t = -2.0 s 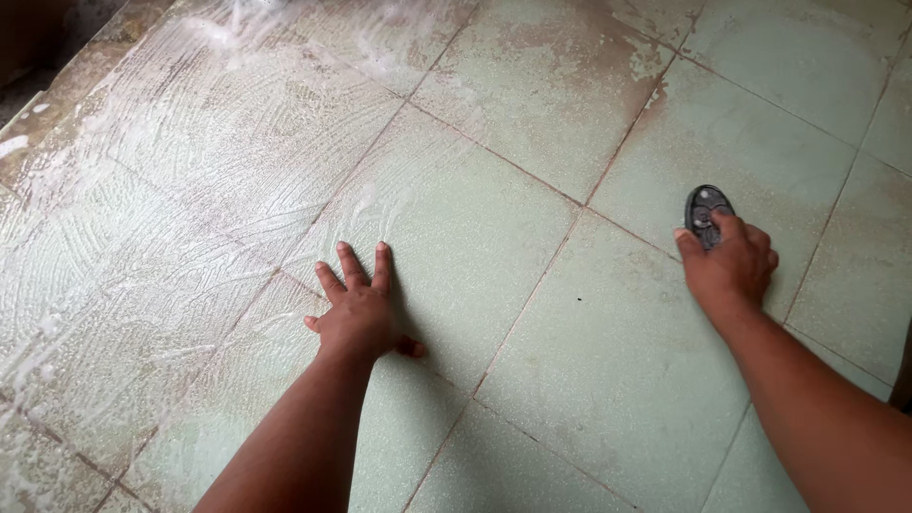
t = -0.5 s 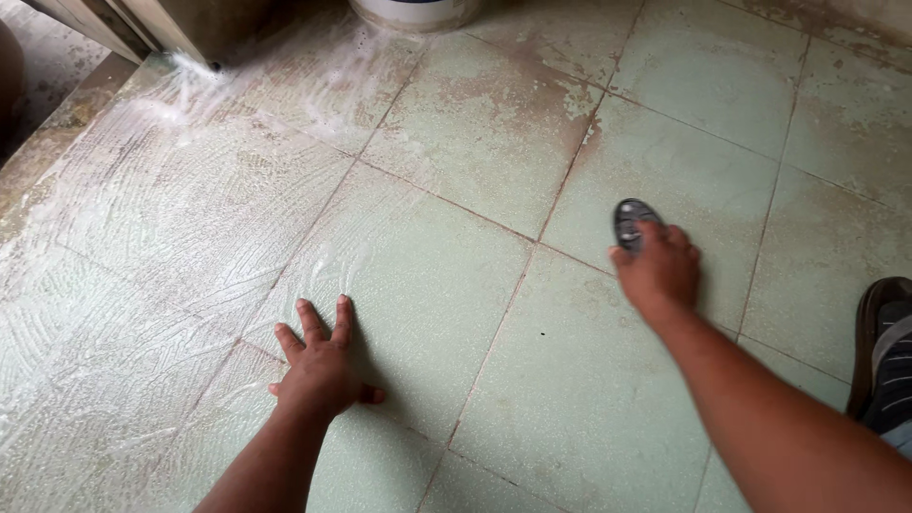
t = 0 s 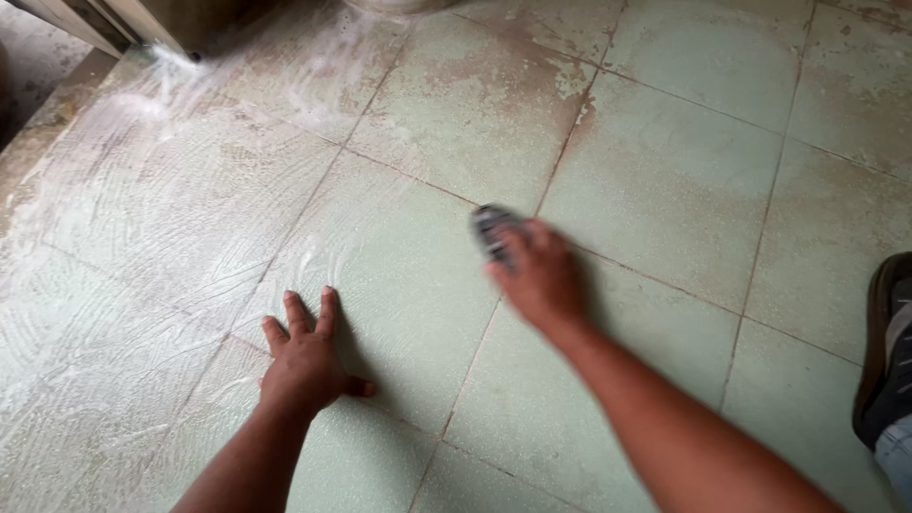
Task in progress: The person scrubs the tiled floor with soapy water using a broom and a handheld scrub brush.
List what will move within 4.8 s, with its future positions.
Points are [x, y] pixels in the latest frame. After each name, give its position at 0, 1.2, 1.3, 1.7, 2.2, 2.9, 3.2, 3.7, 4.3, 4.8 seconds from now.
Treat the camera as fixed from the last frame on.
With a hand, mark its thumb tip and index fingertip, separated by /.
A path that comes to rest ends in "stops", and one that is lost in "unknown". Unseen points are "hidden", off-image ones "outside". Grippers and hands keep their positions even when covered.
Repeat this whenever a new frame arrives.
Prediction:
dark oval scrub brush: [502, 237] [475, 263] [394, 338] [527, 272] [371, 341] [214, 423] [471, 202] [191, 479] [316, 321] [442, 200]
left hand: [376, 395]/[329, 286] [377, 384]/[339, 273] [366, 384]/[340, 274] [180, 507]/[134, 393] outside/[130, 442] outside/[119, 427] outside/[110, 426] [181, 494]/[118, 404] [187, 510]/[121, 407] [189, 506]/[117, 402]
right hand: [495, 275]/[510, 237] [471, 303]/[484, 261] [410, 367]/[406, 316] [497, 306]/[520, 264] [375, 381]/[376, 327] [252, 453]/[220, 407] [449, 240]/[467, 194] [229, 494]/[190, 445] [335, 366]/[321, 314] [429, 241]/[443, 194]

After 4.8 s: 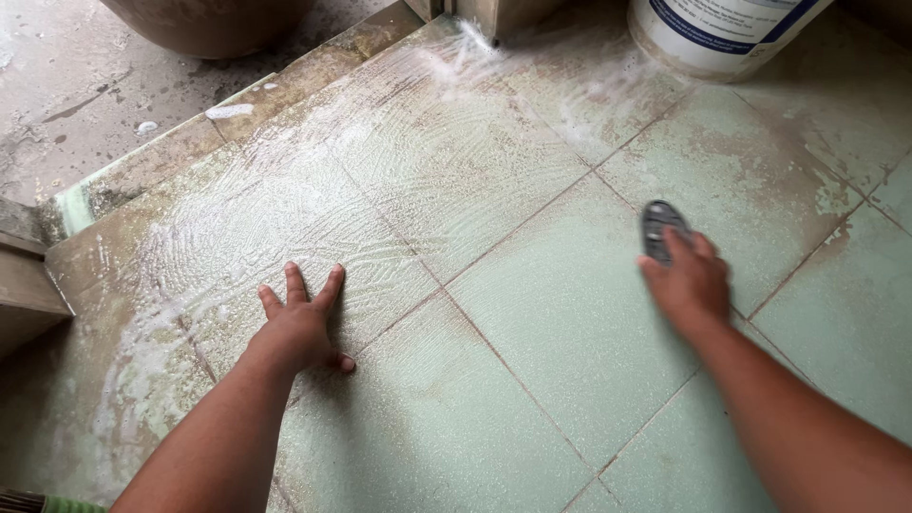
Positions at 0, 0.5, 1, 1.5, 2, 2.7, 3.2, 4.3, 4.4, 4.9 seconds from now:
dark oval scrub brush: [665, 235] [395, 328] [721, 253] [432, 327] [610, 258] [694, 253] [400, 364] [639, 227] [692, 243] [424, 317]
right hand: [635, 264]/[665, 231] [410, 368]/[405, 315] [676, 279]/[714, 248] [443, 370]/[442, 317] [582, 298]/[611, 259] [654, 279]/[692, 250] [420, 397]/[417, 341] [607, 263]/[638, 229] [650, 268]/[688, 236] [439, 354]/[439, 301]

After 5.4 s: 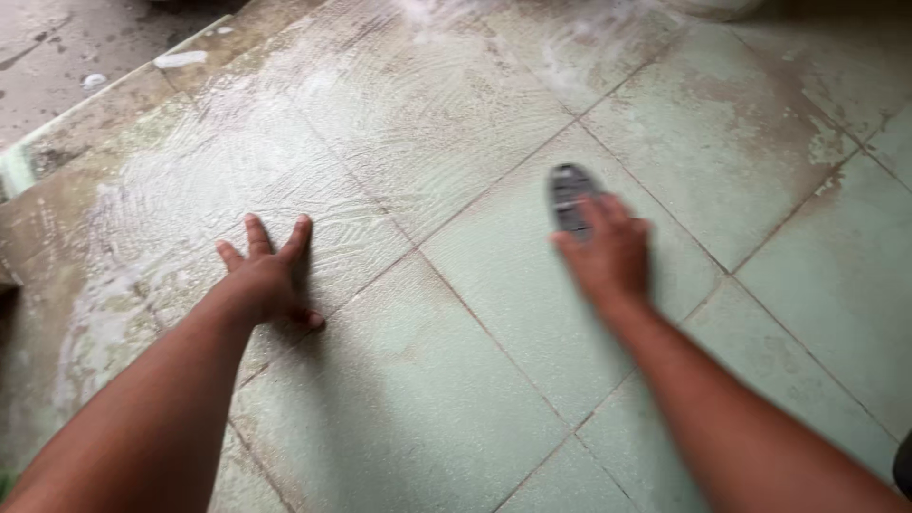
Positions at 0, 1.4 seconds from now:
dark oval scrub brush: [576, 201] [490, 291]
left hand: [328, 326]/[313, 218] [503, 343]/[472, 255]
right hand: [558, 241]/[585, 200] [595, 347]/[632, 272]

